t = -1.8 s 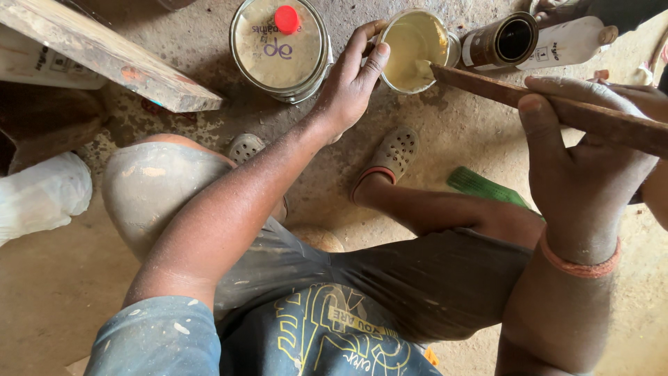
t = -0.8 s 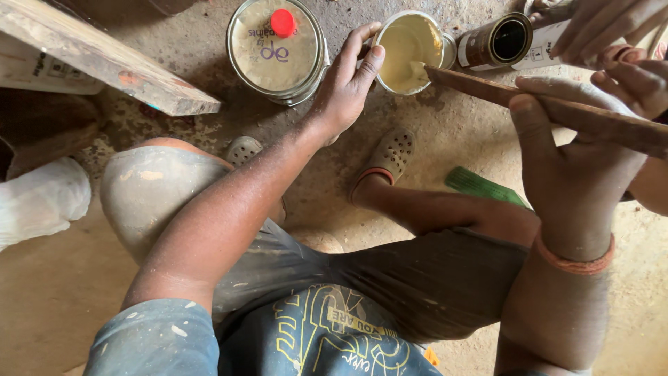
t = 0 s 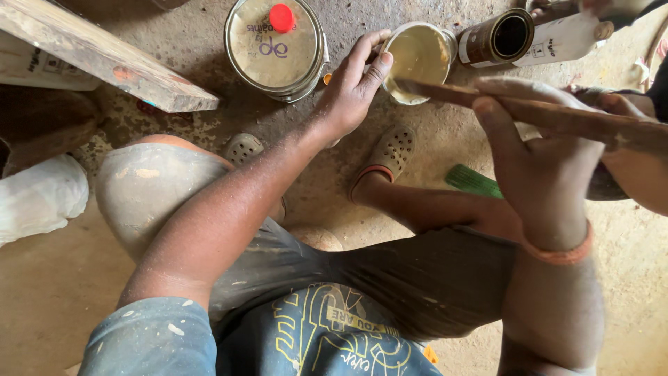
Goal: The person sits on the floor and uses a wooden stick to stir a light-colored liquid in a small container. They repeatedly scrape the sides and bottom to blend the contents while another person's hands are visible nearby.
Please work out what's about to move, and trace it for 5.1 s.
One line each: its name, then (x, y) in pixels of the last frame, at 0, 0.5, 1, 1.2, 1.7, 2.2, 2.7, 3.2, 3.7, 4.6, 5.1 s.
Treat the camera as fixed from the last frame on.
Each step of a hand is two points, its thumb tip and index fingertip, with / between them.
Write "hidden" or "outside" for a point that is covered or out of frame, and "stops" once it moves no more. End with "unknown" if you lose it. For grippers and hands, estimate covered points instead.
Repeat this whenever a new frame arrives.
long wooden stick: (532, 112) (549, 104) (539, 99) (541, 104) (540, 109) (544, 108) (552, 98) (546, 109) (546, 106) (540, 112) (485, 102)
small open paint container: (417, 63) (414, 65) (417, 66) (418, 65) (418, 67) (411, 66) (418, 65) (414, 64) (412, 66) (417, 57) (401, 37)
left hand: (387, 56)/(389, 32) (388, 59)/(391, 39) (387, 60)/(390, 40) (387, 58)/(390, 36) (388, 60)/(391, 37) (384, 56)/(385, 34) (386, 60)/(387, 36) (386, 57)/(386, 33) (384, 56)/(386, 34) (385, 53)/(385, 28) (367, 28)/(369, 7)
right hand: (483, 100)/(492, 85) (486, 93)/(489, 84) (491, 88)/(498, 75) (513, 100)/(512, 89) (491, 101)/(495, 86) (501, 96)/(503, 93) (515, 98)/(512, 86) (504, 102)/(508, 95) (511, 100)/(509, 89) (498, 102)/(506, 95) (519, 145)/(517, 124)

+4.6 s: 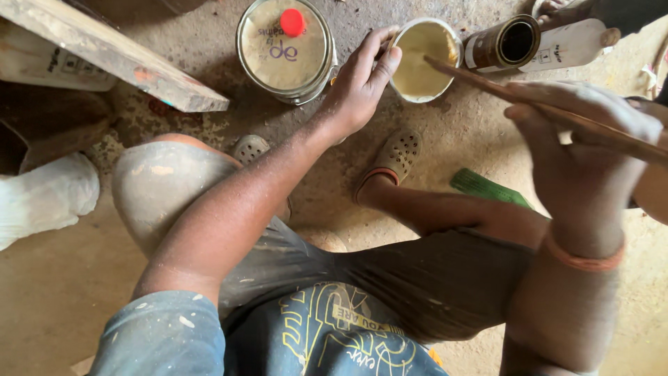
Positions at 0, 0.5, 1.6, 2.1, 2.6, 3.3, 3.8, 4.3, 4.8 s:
long wooden stick: (548, 111) (493, 102) (541, 66) (536, 83) (530, 110) (540, 101) stops
small open paint container: (425, 60) (410, 40) (415, 43) (418, 52) (421, 62) (419, 56) stops
left hand: (394, 55)/(394, 31) (377, 30)/(379, 10) (386, 37)/(387, 10) (393, 49)/(388, 21) (394, 52)/(393, 34) (391, 49)/(391, 29) stops
right hand: (506, 102)/(515, 94) (527, 144)/(525, 123) (598, 91)/(593, 80) (565, 104)/(558, 99) (505, 97)/(507, 93) (519, 101)/(522, 94) stops

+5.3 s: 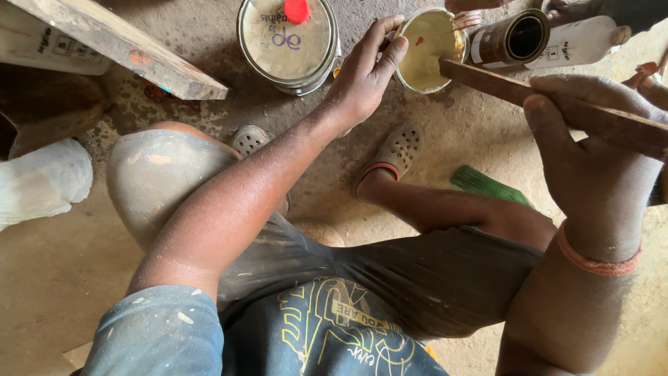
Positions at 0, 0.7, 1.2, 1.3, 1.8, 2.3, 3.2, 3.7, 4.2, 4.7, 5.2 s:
long wooden stick: (553, 104) (553, 103) (553, 105) (553, 105) (539, 115) (536, 114) (554, 130) (556, 105) (548, 104) (547, 128) (555, 101)
small open paint container: (430, 50) (431, 49) (431, 47) (431, 47) (434, 52) (429, 55) (428, 63) (430, 60) (434, 59) (429, 64) (426, 62)
left hand: (402, 43)/(401, 18) (402, 41)/(403, 16) (401, 41)/(401, 15) (401, 41)/(401, 15) (405, 40)/(405, 17) (403, 43)/(406, 21) (405, 49)/(405, 27) stops
right hand: (533, 101)/(536, 93) (534, 101)/(535, 93) (535, 107)/(532, 98) (536, 109)/(533, 98) (503, 101)/(505, 93) (511, 108)/(506, 104) (502, 110)/(504, 105) (517, 108)/(510, 95) (518, 99)/(510, 86) (503, 112)/(509, 100) (527, 111)/(523, 105)

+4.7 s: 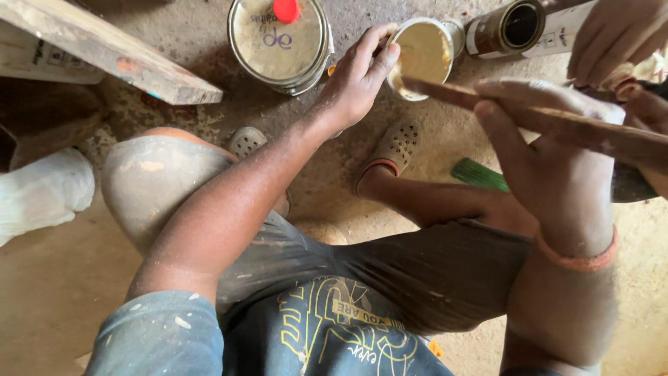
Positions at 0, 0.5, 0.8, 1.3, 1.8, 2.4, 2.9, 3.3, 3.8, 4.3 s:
long wooden stick: (535, 118) (543, 90) (548, 97) (528, 118) (536, 93) (563, 96) (554, 114) (553, 93) (555, 104) (606, 118)
right hand: (490, 104)/(496, 91) (516, 101)/(510, 95) (506, 94)/(501, 88) (483, 119)/(491, 101) (507, 105)/(508, 89) (496, 90)/(502, 80) (488, 94)/(494, 80) (507, 83)/(508, 63) (505, 90)/(510, 79) (508, 78)/(508, 73)

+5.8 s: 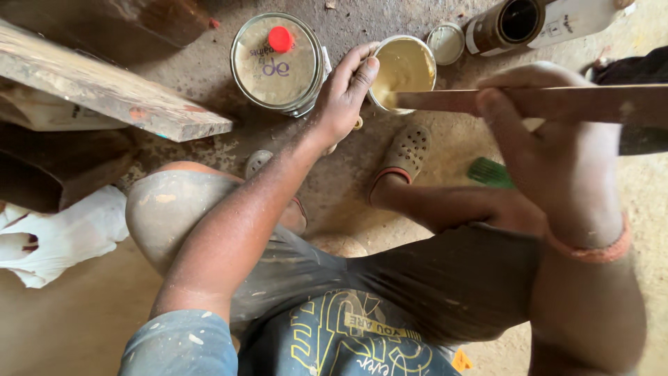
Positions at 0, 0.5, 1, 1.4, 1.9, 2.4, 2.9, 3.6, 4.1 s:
long wooden stick: (532, 103) (552, 87) (542, 110) (555, 103) (541, 118) (552, 124) (538, 104) (501, 94) (511, 120)
small open paint container: (402, 74) (402, 71) (397, 85) (400, 83) (397, 86) (396, 91) (399, 88) stops
left hand: (374, 59)/(378, 43) (375, 57)/(382, 45) (376, 64)/(381, 54) (381, 61)/(387, 47) (378, 63)/(385, 50) (376, 64)/(385, 52) stops
right hand: (491, 94)/(492, 88) (492, 106)/(493, 97) (485, 110)/(490, 101) (487, 113)/(488, 105) (475, 114)/(476, 100) (486, 108)/(493, 102) (487, 98)/(486, 87) (477, 96)/(478, 92) (469, 115)/(473, 107)

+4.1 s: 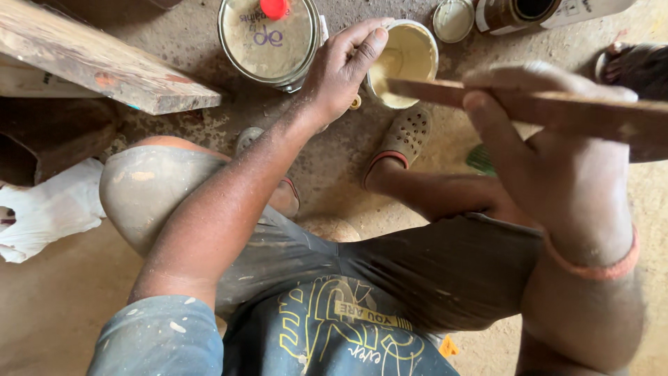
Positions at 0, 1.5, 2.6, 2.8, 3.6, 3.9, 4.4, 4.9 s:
long wooden stick: (527, 106) (529, 72) (500, 99) (539, 79) (596, 116) (640, 106) outside outside
small open paint container: (403, 64) (402, 57) (407, 57) (402, 62) (400, 53) (403, 60) (395, 55) (394, 51)
left hand: (380, 35)/(389, 23) (378, 33)/(387, 17) (385, 36)/(390, 21) (381, 32)/(390, 19) (378, 25)/(385, 13) (381, 29)/(388, 17) (378, 24)/(385, 13) (368, 23)/(377, 16)
right hand: (479, 97)/(484, 88) (509, 80)/(497, 74) (480, 82)/(479, 78) (501, 65)/(497, 70) (478, 86)/(479, 75) (489, 62)/(487, 53) (471, 93)/(483, 79) (496, 73)/(511, 60)

